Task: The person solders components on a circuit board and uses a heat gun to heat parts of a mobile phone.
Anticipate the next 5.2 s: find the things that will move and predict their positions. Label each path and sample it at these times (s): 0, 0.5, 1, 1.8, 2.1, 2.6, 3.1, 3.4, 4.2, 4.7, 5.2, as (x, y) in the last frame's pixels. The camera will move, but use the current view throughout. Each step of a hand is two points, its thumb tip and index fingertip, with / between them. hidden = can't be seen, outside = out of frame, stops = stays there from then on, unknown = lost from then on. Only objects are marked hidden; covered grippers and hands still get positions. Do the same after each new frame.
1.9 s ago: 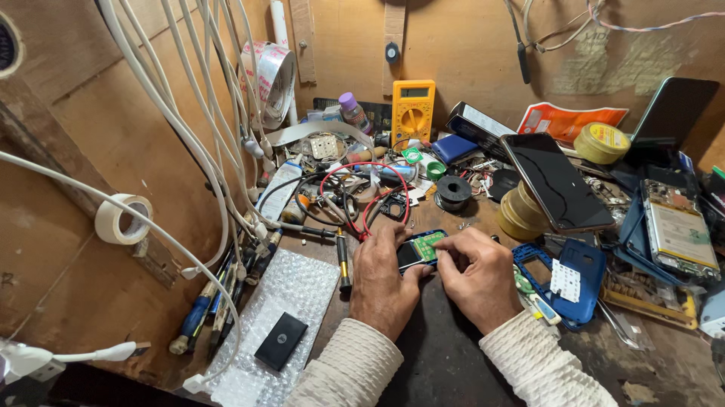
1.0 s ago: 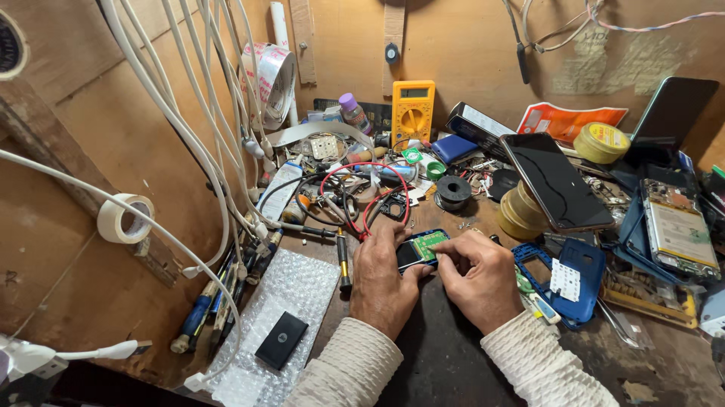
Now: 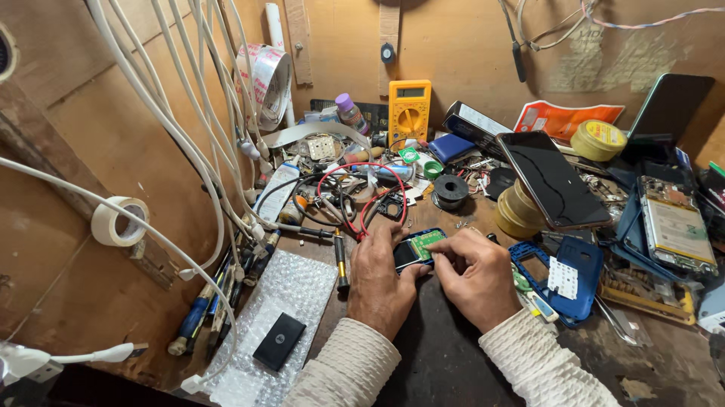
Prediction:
right hand: (439, 254)/(434, 245) (439, 257)/(436, 248) (445, 251)/(442, 245) (450, 251)/(448, 244) (450, 251)/(449, 244) (459, 246)/(456, 239) (451, 256)/(450, 252) (448, 259)/(447, 253) (455, 255)/(453, 250) (461, 252)/(458, 246) (463, 250)/(461, 245)

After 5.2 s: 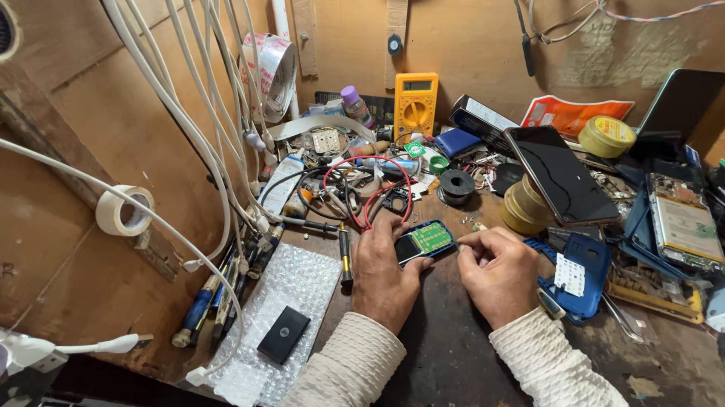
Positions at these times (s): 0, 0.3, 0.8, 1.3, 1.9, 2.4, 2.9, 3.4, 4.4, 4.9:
small thin metal blade: (455, 243) (455, 242) (454, 244) (452, 244) (445, 247) (442, 250) (439, 252) (443, 249) (436, 253) (435, 254)
right hand: (467, 246)/(465, 241) (465, 247)/(463, 242) (462, 249)/(462, 244) (461, 250)/(461, 244) (455, 253)/(454, 247) (453, 255)/(450, 248) (450, 257)/(449, 251) (453, 252)/(452, 246) (447, 258)/(445, 249) (447, 262)/(443, 251)

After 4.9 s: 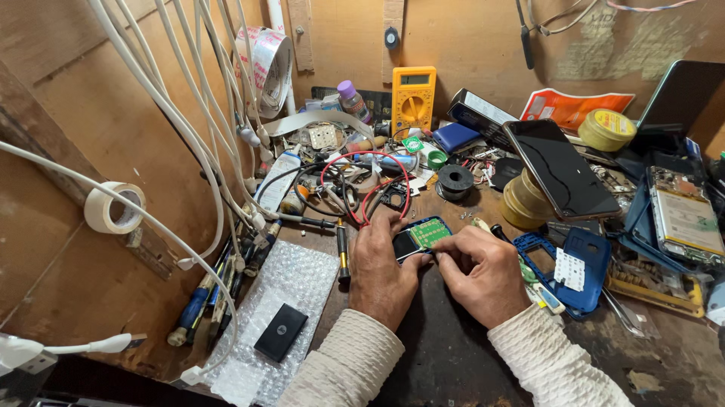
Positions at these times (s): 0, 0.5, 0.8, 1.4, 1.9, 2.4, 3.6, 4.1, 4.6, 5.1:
small thin metal blade: (431, 249) (432, 249) (433, 247) (434, 248) (434, 248) (434, 249) (431, 231) (431, 230) stops
right hand: (442, 257)/(439, 245) (443, 256)/(439, 246) (445, 252)/(441, 243) (446, 253)/(442, 243) (444, 256)/(440, 245) (446, 256)/(442, 247) (438, 237)/(436, 231) (438, 235)/(437, 227) (443, 233)/(441, 227) (446, 232)/(444, 225)

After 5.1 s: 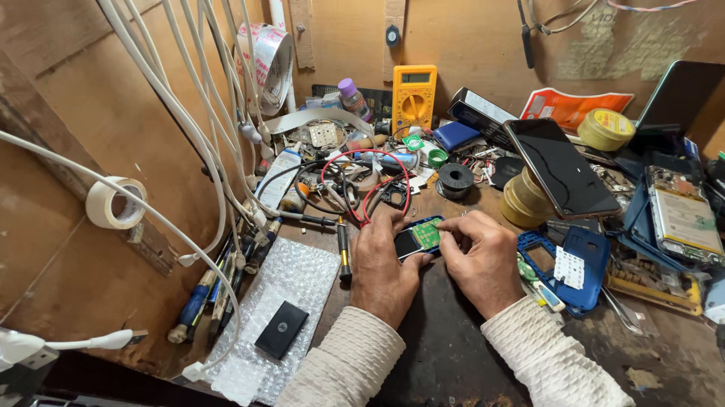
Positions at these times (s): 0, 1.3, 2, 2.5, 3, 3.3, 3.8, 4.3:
blue phone with exposed green circuit board: (419, 237) (435, 246) (434, 258) stops
small thin metal blade: (436, 228) (467, 234) (471, 252) (476, 251) hidden hidden hidden hidden
metal tweezers: hidden hidden hidden hidden hidden (350, 193) (377, 217) (369, 177)
red multimeter probe lead: (366, 185) (366, 185) (366, 185) (366, 185) (366, 185) (378, 189) (384, 195) (379, 178)
left hand: (426, 257)/(401, 217) (440, 265)/(416, 224) (351, 217)/(353, 203) (316, 206)/(313, 198) (314, 214)/(315, 207) (332, 203)/(336, 176) (349, 204)/(357, 189) (391, 232)/(390, 218)
right hand: (445, 232)/(443, 226) (472, 237)/(474, 232) (476, 258)/(487, 255) (483, 252)/(491, 248) (428, 246)/(430, 240) (413, 237)/(416, 229) (395, 241)/(397, 237) (394, 205)/(381, 198)

